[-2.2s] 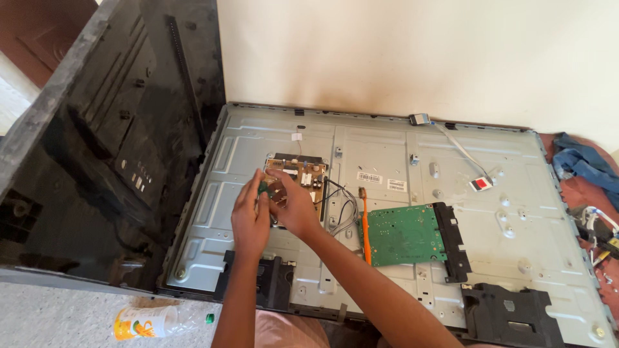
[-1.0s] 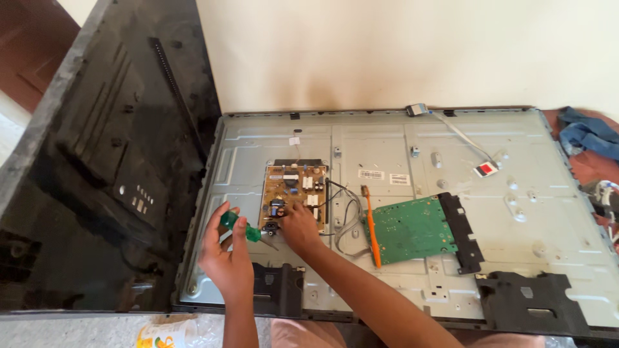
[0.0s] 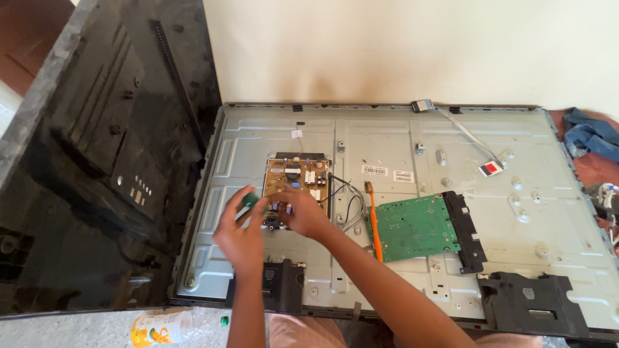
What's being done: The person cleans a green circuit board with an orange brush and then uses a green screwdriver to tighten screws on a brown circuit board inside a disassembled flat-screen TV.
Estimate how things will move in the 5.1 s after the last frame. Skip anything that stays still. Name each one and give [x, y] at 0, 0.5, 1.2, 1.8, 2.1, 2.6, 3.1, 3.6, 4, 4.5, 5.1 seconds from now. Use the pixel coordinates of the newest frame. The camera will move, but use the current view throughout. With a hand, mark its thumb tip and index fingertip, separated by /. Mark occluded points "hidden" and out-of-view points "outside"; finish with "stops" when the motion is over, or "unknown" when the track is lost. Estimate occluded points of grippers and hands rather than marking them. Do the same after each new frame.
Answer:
green-handled screwdriver: [255, 203] [273, 197] [270, 200] [255, 205] [249, 208] [245, 209] [244, 209] [249, 208] [276, 192] [274, 195] [272, 196]
left hand: [264, 200]/[249, 187] [283, 198]/[271, 182] [278, 202]/[266, 185] [252, 200]/[235, 184] [245, 204]/[228, 189] [241, 204]/[224, 189] [241, 204]/[223, 190] [249, 204]/[233, 188] [281, 200]/[269, 180] [277, 200]/[266, 181] [275, 201]/[265, 182]
right hand: [281, 215]/[271, 201] [280, 214]/[277, 206] [276, 215]/[274, 207] [286, 225]/[286, 221] [285, 224]/[287, 223] [287, 221]/[285, 220] [284, 226]/[288, 221] [285, 211]/[281, 205] stops

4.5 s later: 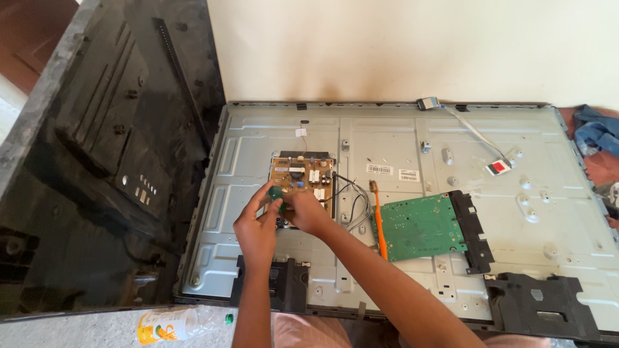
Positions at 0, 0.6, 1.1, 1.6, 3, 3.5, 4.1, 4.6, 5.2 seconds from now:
green-handled screwdriver: [277, 194] [275, 196] [275, 197] [281, 198] [283, 198] [268, 207] [264, 204] [256, 222] [254, 224]
left hand: [280, 199]/[269, 180] [277, 201]/[268, 181] [276, 203]/[267, 184] [281, 206]/[274, 187] [284, 207]/[276, 190] [282, 206]/[273, 190] [264, 203]/[248, 190] [253, 219]/[235, 207] [252, 220]/[234, 208]
right hand: [281, 212]/[282, 205] [281, 215]/[281, 207] [281, 214]/[280, 206] [283, 216]/[280, 207] [281, 212]/[277, 192] [280, 217]/[273, 199] [303, 210]/[297, 202] [290, 221]/[291, 219] [289, 217]/[287, 217]

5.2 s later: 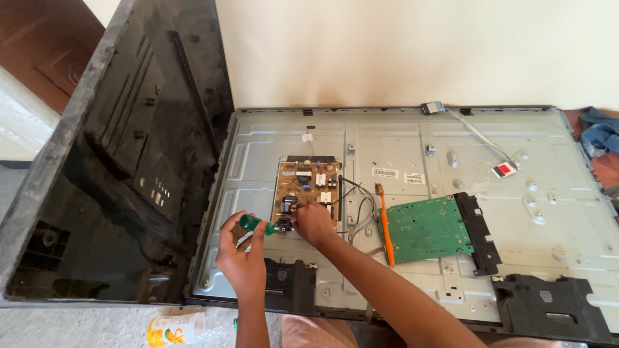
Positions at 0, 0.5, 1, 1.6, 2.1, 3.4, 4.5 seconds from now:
green-handled screwdriver: [264, 227] [267, 211] [282, 202] [280, 202] [281, 201] [328, 198] [330, 197]
left hand: [262, 224]/[245, 212] [275, 211]/[262, 199] [292, 205]/[278, 189] [290, 204]/[276, 189] [290, 204]/[276, 189] [294, 238]/[292, 230] [296, 239]/[294, 229]
right hand: [297, 221]/[295, 222] [298, 213]/[294, 207] [295, 218]/[295, 211] [293, 216]/[294, 210] [292, 217]/[294, 211] [320, 209]/[317, 205] [319, 208]/[316, 204]

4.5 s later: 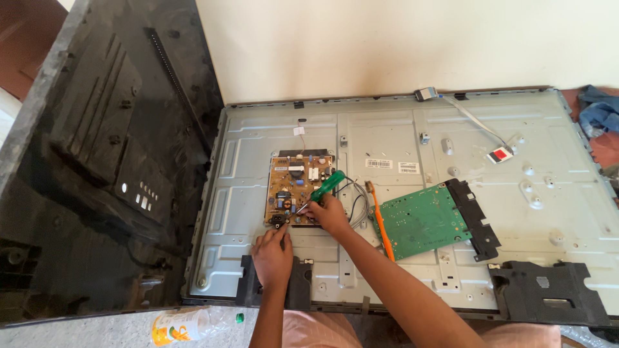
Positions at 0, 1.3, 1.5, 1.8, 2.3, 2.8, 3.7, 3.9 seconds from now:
green-handled screwdriver: [321, 191] [299, 194] [296, 193] [293, 193] [266, 207] [281, 198] [278, 196] [269, 201]
left hand: [287, 236]/[285, 225] [286, 236]/[284, 224] [286, 235]/[284, 224] [285, 236]/[283, 224] [268, 211]/[256, 190] [278, 202]/[276, 178] [278, 199]/[272, 179] [281, 200]/[264, 196]
right hand: [311, 202]/[308, 199] [292, 210]/[293, 201] [292, 211]/[292, 203] [290, 212]/[289, 203] [280, 225]/[276, 208] [282, 212]/[277, 196] [280, 209]/[275, 192] [278, 213]/[274, 198]

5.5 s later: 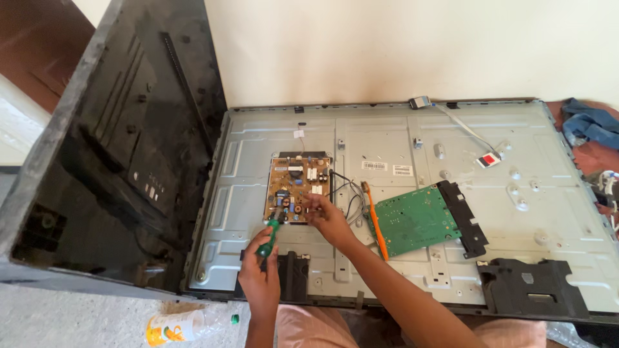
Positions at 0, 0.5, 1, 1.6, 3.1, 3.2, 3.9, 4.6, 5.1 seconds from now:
green-handled screwdriver: [271, 231] [267, 251] [262, 252] [259, 253] [295, 243] [293, 241] [315, 222] [308, 220] [297, 218]
left hand: [273, 246]/[265, 235] [274, 272]/[262, 266] [268, 273]/[257, 264] [266, 272]/[254, 264] [300, 271]/[310, 266] [297, 268]/[307, 266] [314, 250]/[324, 247] [306, 251]/[317, 247] [295, 249]/[304, 242]
right hand: [309, 219]/[306, 196] [290, 219]/[293, 219] [291, 220]/[289, 219] [290, 221]/[291, 217] [548, 171]/[558, 168] [572, 180]/[575, 180] [616, 213]/outside outside [618, 271]/[606, 270]

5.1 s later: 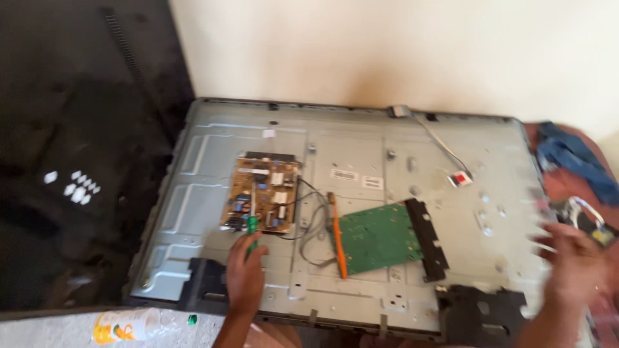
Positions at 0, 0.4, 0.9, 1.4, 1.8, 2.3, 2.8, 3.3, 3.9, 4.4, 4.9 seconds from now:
green-handled screwdriver: [252, 225] [242, 230] [212, 236] [194, 242] [198, 240] stops
small red-handled metal tool: [549, 248] [295, 206] [248, 251] [243, 231] [243, 231] [244, 223] [241, 223] [246, 219] [247, 217] hidden hidden
left hand: [255, 259]/[263, 250] [251, 260]/[256, 252] [230, 264]/[234, 254] [217, 262]/[218, 255] [221, 258]/[221, 253] stops
right hand: [560, 232]/[550, 232] [308, 221]/[315, 224] [238, 231]/[227, 225] [246, 231]/[248, 229] [247, 227]/[241, 224] [255, 222]/[257, 222] [246, 227]/[240, 225] [252, 224]/[243, 226] [244, 223]/[250, 214] [237, 229]/[242, 226] [235, 229]/[242, 224]

